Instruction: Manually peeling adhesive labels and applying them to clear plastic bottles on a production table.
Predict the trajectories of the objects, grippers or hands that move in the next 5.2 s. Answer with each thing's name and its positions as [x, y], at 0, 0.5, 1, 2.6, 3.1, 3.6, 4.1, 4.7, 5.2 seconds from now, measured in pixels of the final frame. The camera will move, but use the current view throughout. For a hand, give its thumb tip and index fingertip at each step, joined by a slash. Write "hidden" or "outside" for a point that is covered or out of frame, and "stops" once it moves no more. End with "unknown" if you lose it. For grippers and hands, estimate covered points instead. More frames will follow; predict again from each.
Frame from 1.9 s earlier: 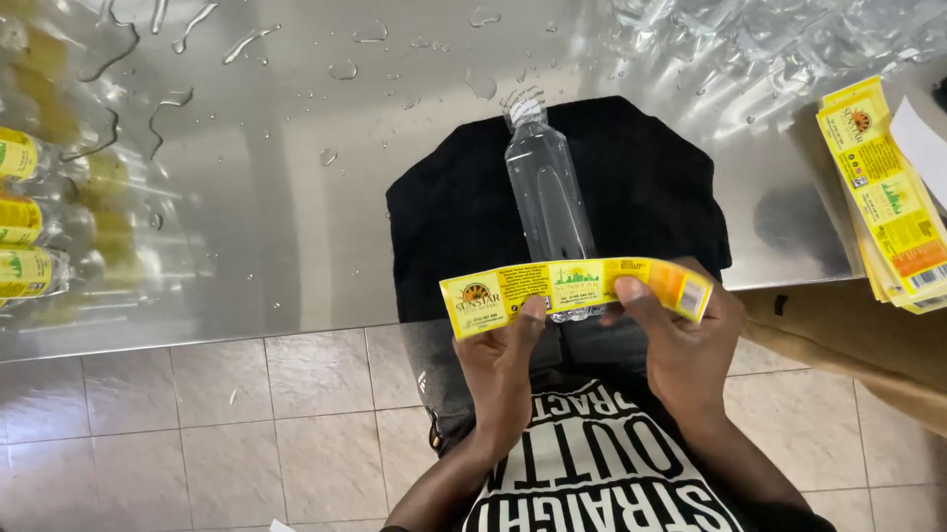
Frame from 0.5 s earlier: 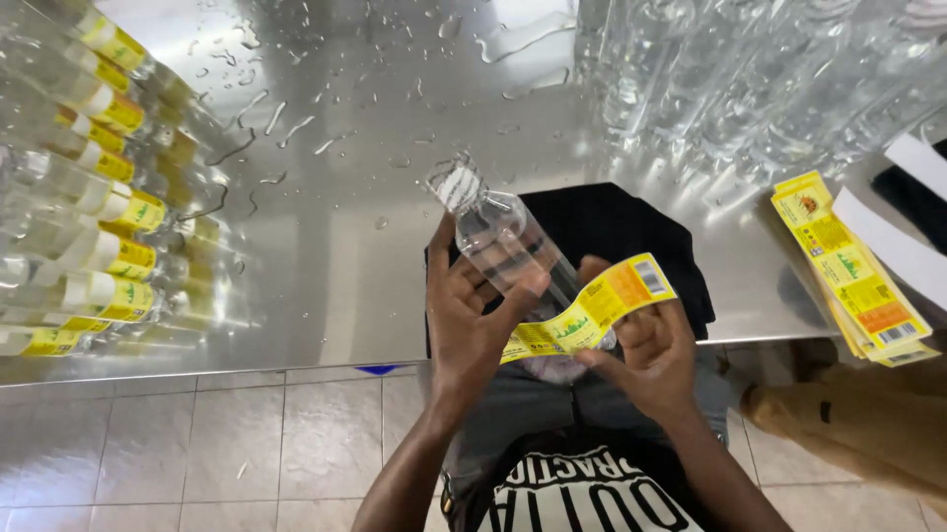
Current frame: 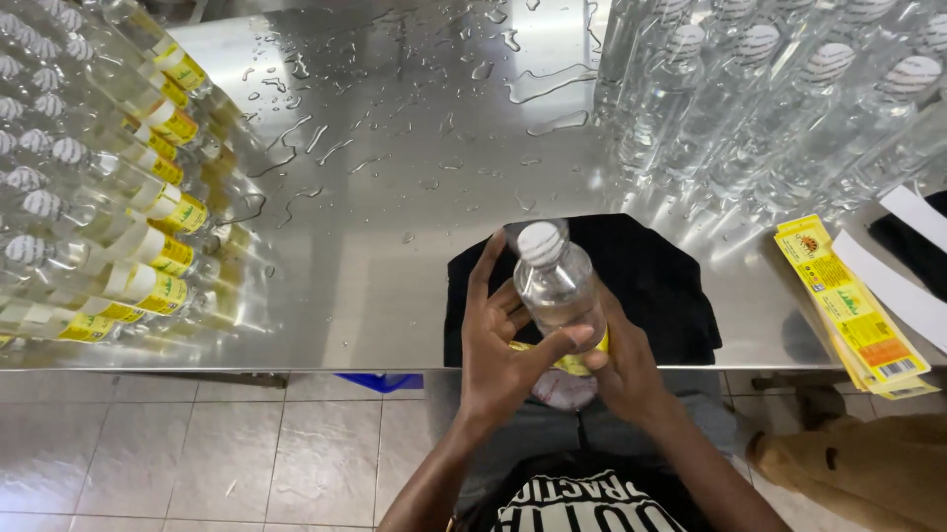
clear plastic bottle with white cap: [559, 296] [652, 278] [417, 344] hidden hidden hidden hidden hidden hidden
yellow adhesive label: [577, 356] [535, 285] hidden hidden hidden hidden hidden hidden hidden
clear plastic bottle with white cap: hidden hidden hidden [605, 291] [585, 296] stops
yellow adhesive label: [849, 301] [849, 301] [849, 301] [849, 301] [849, 301] [839, 289] [692, 358] [580, 379] [601, 385]
white label backing strip: hidden hidden hidden hidden hidden hidden [688, 360] [581, 381] [552, 389]
left hand: [586, 333]/[500, 230] [574, 334]/[538, 310] [454, 358]/[405, 319] [521, 332]/[490, 283] [604, 364]/[611, 347] [643, 454]/[686, 474] [647, 348]/[640, 310] [562, 378]/[560, 365] [508, 395]/[509, 377]
right hand: [597, 355]/[585, 270] [587, 311]/[626, 270] [429, 388]/[418, 312] [594, 260]/[614, 221] [612, 265]/[646, 233] [769, 297]/[807, 282] [704, 366]/[715, 337] [569, 401]/[562, 352] [645, 378]/[650, 367]

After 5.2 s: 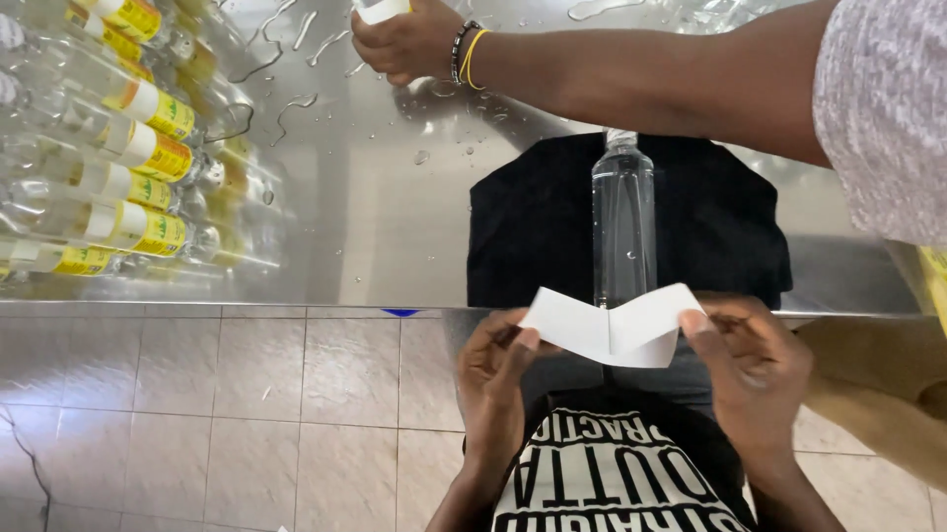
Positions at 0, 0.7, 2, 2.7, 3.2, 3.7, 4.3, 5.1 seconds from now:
yellow adhesive label: [639, 328] [550, 383] [514, 369] [527, 347] [602, 373] [572, 383] [651, 327] [644, 283]
white label backing strip: [580, 328] [578, 427] [468, 380] [444, 353] hidden hidden hidden hidden
left hand: [531, 336]/[532, 315] [531, 361]/[503, 331] [397, 384]/[429, 347] [382, 346]/[396, 322] [395, 264]/[408, 258] [543, 386]/[554, 349] [635, 341]/[591, 243] [595, 301]/[582, 287]
right hand: [688, 319]/[695, 306] [590, 358]/[567, 305] [577, 366]/[575, 355] [628, 363]/[618, 343] [696, 375]/[687, 362] [626, 490]/[626, 477] [649, 330]/[649, 314] [676, 295]/[684, 306]

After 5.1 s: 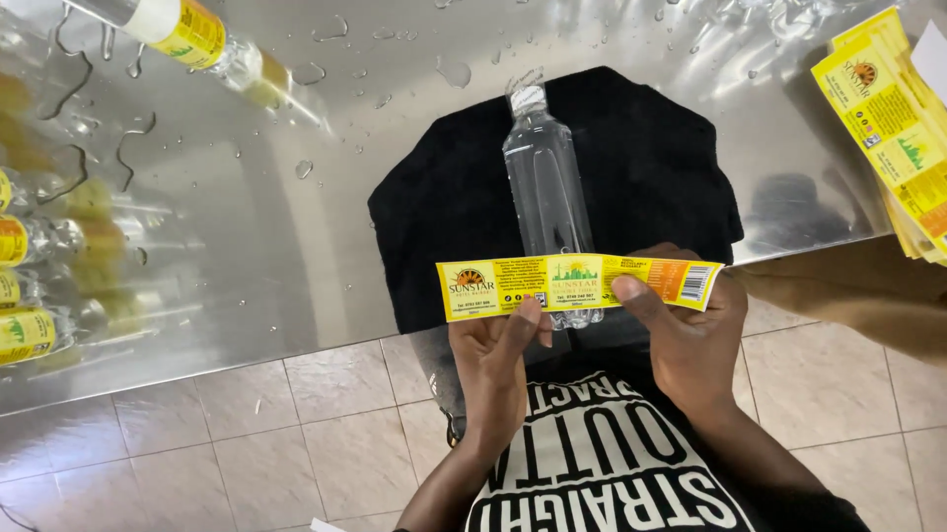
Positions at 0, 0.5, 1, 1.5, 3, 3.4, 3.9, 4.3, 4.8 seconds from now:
clear plastic bottle with white cap: [549, 204] [549, 204] [549, 204] [520, 228] [538, 305] [227, 318] outside outside hidden
yellow adhesive label: [577, 282] [569, 273] [566, 269] [599, 286] [452, 324] [263, 324] [29, 344] outside hidden
left hand: [532, 305]/[518, 286] [532, 294]/[505, 255] [542, 294]/[516, 249] [542, 272]/[489, 181] [490, 312]/[420, 289] [283, 309]/[243, 292] [61, 299]/outside [27, 242]/outside [22, 223]/outside
right hand: [616, 280]/[628, 288] [604, 266]/[609, 254] [587, 292]/[616, 228] [576, 324]/[603, 256] [464, 367]/[473, 278] [412, 375]/[375, 288] [522, 293]/[510, 223] [508, 313]/[482, 246] [587, 321]/[587, 271]

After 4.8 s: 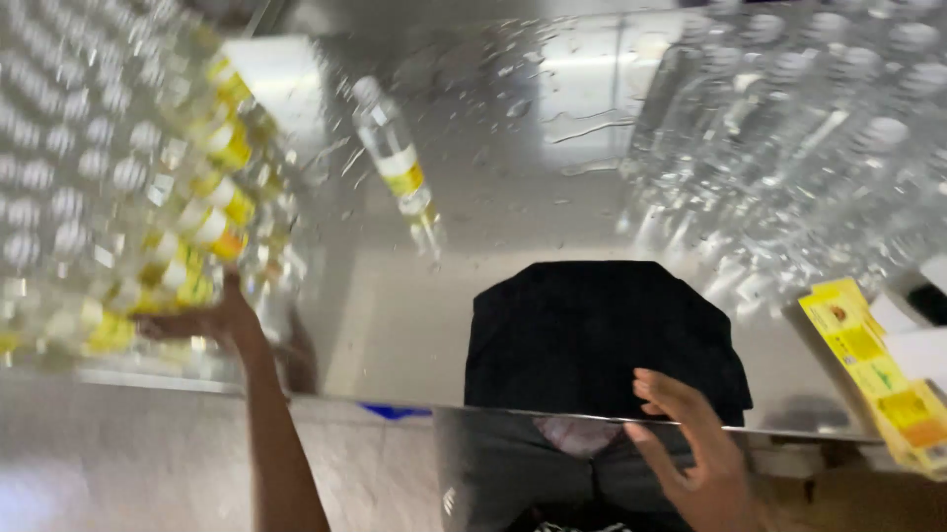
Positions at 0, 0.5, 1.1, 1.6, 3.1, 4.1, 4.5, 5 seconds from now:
clear bottle with yellow label: [392, 148] [370, 149] [207, 228] hidden hidden hidden hidden hidden
yellow adhesive label: hidden hidden hidden [881, 356] [687, 339] [692, 401] [704, 398] [694, 411]
white label backing strip: hidden hidden hidden hidden [684, 340] [672, 373] [604, 344] [663, 483]
left hand: [229, 257]/[139, 319] [408, 168]/[361, 157] [255, 226]/[179, 250] [520, 188]/[496, 154] [595, 310]/[536, 255] [658, 380]/[643, 366] [551, 343]/[543, 324] [665, 406]/[642, 363]
right hand: [633, 428]/[640, 384] [691, 424]/[701, 386] [680, 391]/[693, 359] [784, 363]/[806, 335] [737, 368]/[737, 351] [673, 388]/[677, 367] [756, 461]/[763, 428] [717, 411]/[723, 418]

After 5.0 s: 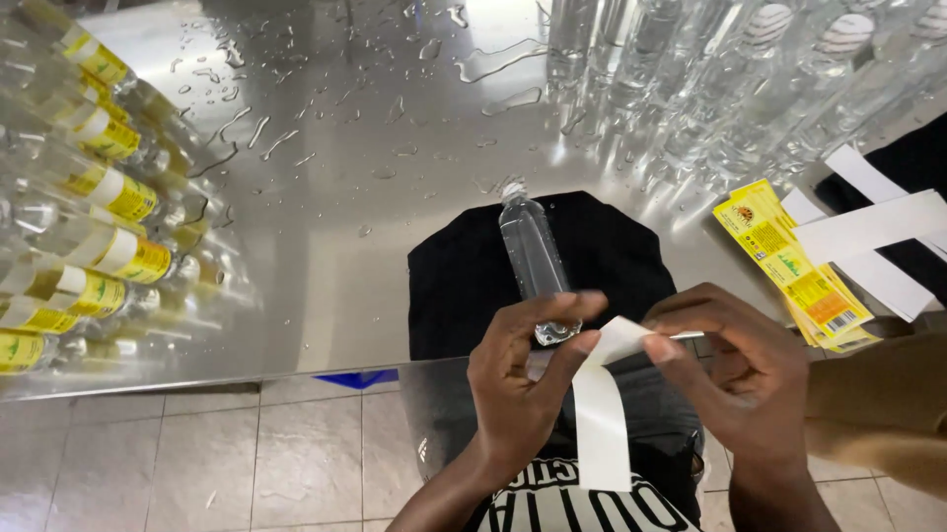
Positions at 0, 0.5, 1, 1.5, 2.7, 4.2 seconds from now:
yellow adhesive label: [621, 340] [512, 392] [462, 404] [506, 415] [560, 326] [573, 324]
white label backing strip: [601, 414] [475, 439] [406, 411] hidden hidden hidden
left hand: [595, 340]/[568, 301] [486, 461]/[498, 386] [358, 413]/[371, 392] [359, 367]/[365, 364] [523, 353]/[513, 346] [493, 324]/[464, 268]
right hand: [648, 336]/[654, 342] [520, 431]/[507, 416] [542, 402]/[546, 404] [585, 493]/[589, 460] [592, 336]/[608, 323] [566, 374]/[603, 317]

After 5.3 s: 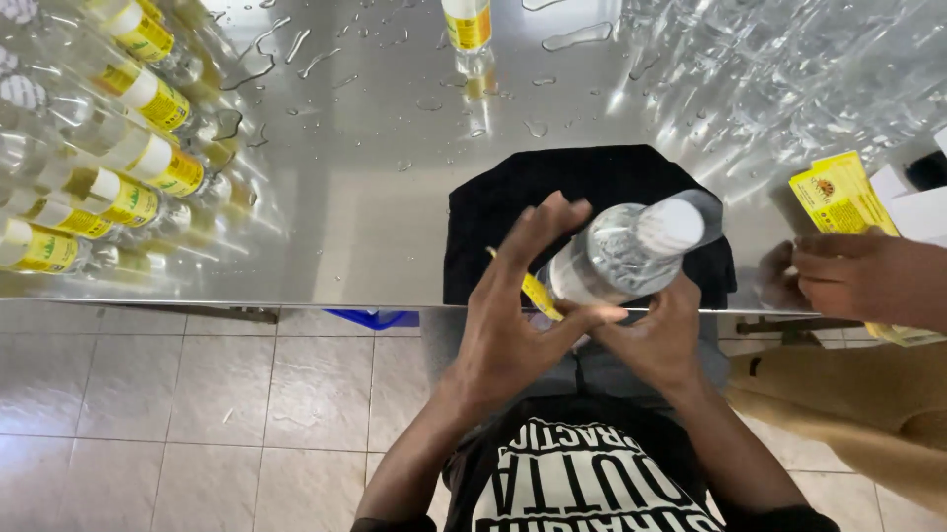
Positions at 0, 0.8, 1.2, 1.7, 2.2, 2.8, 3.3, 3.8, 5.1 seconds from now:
clear plastic bottle with white cap: [618, 254] [359, 238] [150, 188] [108, 175] hidden hidden hidden hidden hidden
yellow adhesive label: [550, 288] [272, 229] [184, 211] [153, 200] hidden hidden hidden hidden hidden
clear bottle with yellow label: [468, 24] [468, 24] outside [145, 71] hidden hidden hidden hidden hidden
clear plastic bottle with white cap: hidden hidden hidden hidden hidden outside [670, 12] [617, 231] [642, 207]
yellow adhesive label: hidden hidden hidden hidden hidden [884, 252] [884, 252] [884, 252] [701, 281]
left hand: [618, 315]/[550, 205] [417, 244]/[389, 230] [220, 191]/[139, 218] [197, 178]/[67, 222] [14, 87]/outside [202, 168]/[116, 167] [531, 265]/[514, 216] [560, 194]/[555, 164] [675, 239]/[670, 200]
right hand: [572, 309]/[611, 261] [470, 161]/[481, 82] [417, 45]/outside [182, 134]/[164, 68] [310, 112]/[271, 28] outside [641, 12]/outside [601, 192]/[630, 170] [771, 293]/[778, 271]

